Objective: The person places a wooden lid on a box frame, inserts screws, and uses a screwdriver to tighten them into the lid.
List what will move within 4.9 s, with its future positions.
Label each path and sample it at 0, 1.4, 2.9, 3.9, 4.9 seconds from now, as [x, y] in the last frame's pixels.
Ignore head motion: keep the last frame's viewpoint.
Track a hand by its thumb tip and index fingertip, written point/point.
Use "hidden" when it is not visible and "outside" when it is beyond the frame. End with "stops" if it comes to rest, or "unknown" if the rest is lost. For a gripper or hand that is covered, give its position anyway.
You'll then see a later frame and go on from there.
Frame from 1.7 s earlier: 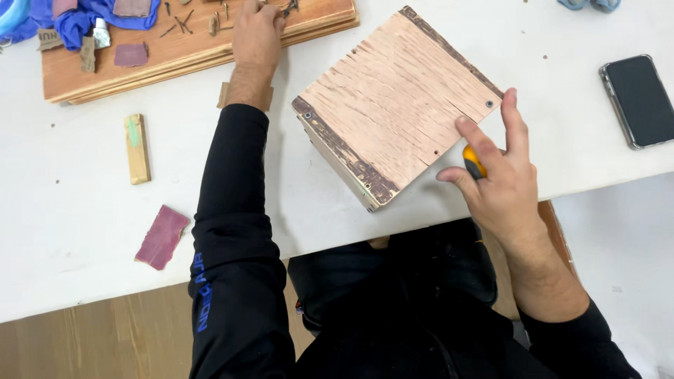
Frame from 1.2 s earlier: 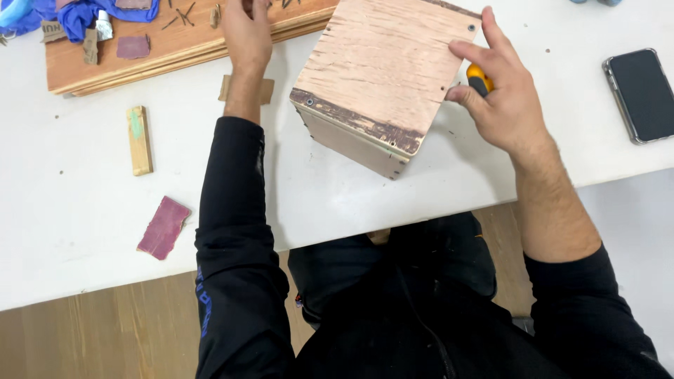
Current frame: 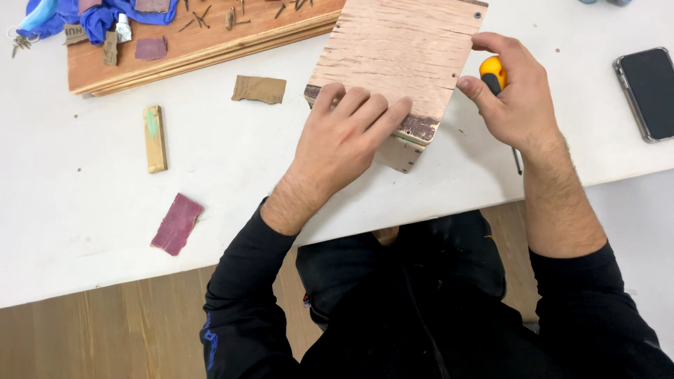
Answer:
wooden box with plywood lid: [396, 65] [389, 53] stops
yellow and gray screwdriver: [495, 80] [546, 54] outside [461, 14] [440, 41]
left hand: [367, 112]/[401, 102] [418, 138]/[411, 132] [418, 109]/[413, 61] [413, 64]/[455, 90] [401, 70]/[445, 73]
right hand: [459, 76]/[472, 38] [523, 26]/[524, 10] [415, 25]/outside [507, 28]/outside [490, 66]/outside

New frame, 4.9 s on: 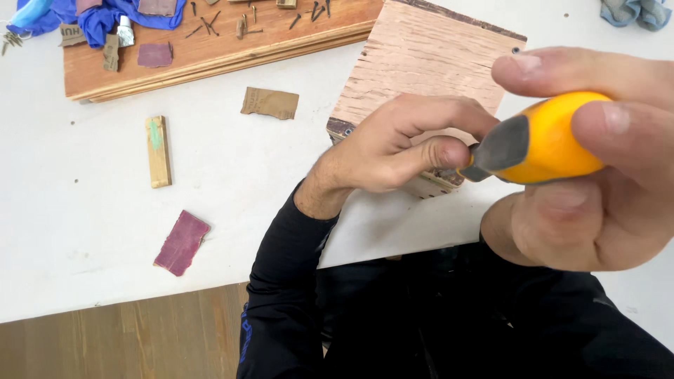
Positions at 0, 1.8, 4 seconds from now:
yellow and gray screwdriver: [527, 144] [550, 144] [531, 135]
left hand: [463, 151]/[501, 143] [478, 177]/[520, 146] [471, 157]/[504, 163]
right hand: [586, 180]/[596, 111] [514, 222]/[621, 86] [518, 191]/[552, 97]

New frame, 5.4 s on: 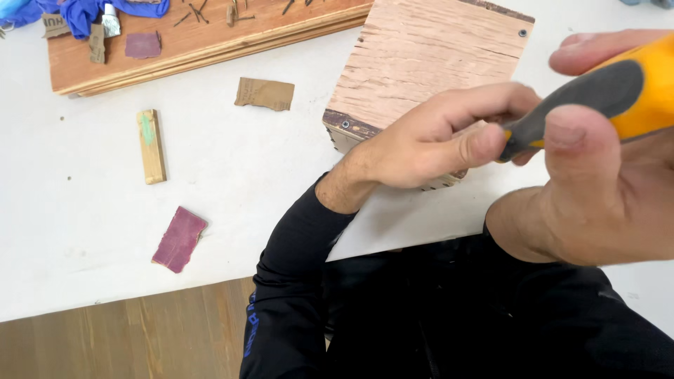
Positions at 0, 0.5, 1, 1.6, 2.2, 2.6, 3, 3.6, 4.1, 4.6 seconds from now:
yellow and gray screwdriver: [584, 103] [552, 128] [553, 136] [542, 119] [507, 126] [537, 126] [580, 104] [579, 132] [579, 132] [587, 148]
left hand: [494, 134]/[540, 148] [481, 139]/[530, 137] [515, 72]/[491, 170] [532, 49]/[544, 106] [465, 53]/[496, 145] [543, 119]/[541, 117] [556, 62]/[593, 70] [621, 84]/[593, 84] [609, 89]/[582, 123] [620, 73]/[632, 133]
right hand: [547, 118]/[580, 91] [524, 160]/[607, 62] [565, 171]/[605, 70] [576, 153]/[564, 66] [547, 150]/[526, 69] [552, 159]/[531, 68] [558, 141]/[585, 33] [581, 149]/[588, 82] [594, 149]/[629, 50] [574, 174]/[648, 29]

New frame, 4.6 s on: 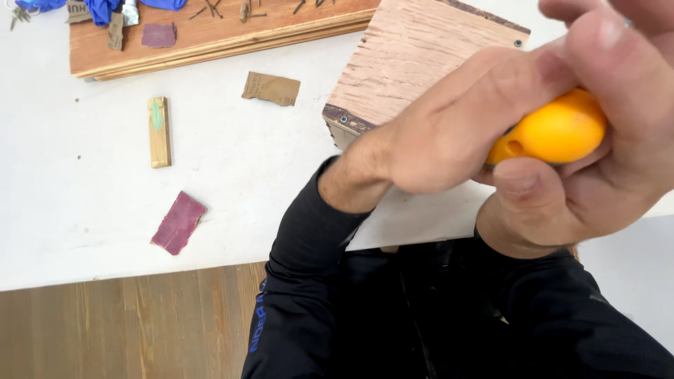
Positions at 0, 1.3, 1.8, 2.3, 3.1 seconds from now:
yellow and gray screwdriver: [548, 132] [590, 142] [614, 110] [643, 94] [616, 65]
small dark screw: [299, 6] hidden [459, 51] hidden hidden
left hand: [569, 58]/[591, 122] outside/[297, 1] [453, 56]/[460, 45] [491, 100]/[485, 102] [484, 108]/[476, 114]
right hand: [537, 157]/[600, 23] outside/[640, 132] outside/[661, 73] outside outside/[654, 41]

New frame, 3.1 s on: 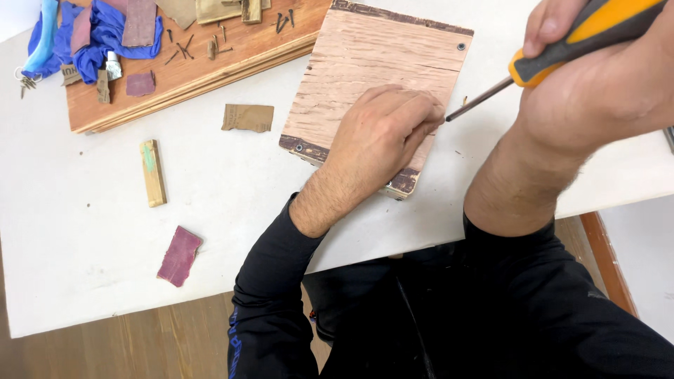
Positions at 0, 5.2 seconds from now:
yellow and gray screwdriver: [553, 58] [463, 55]
left hand: [436, 115]/[429, 122] [445, 108]/[460, 100]
right hand: outside/[589, 27] outside

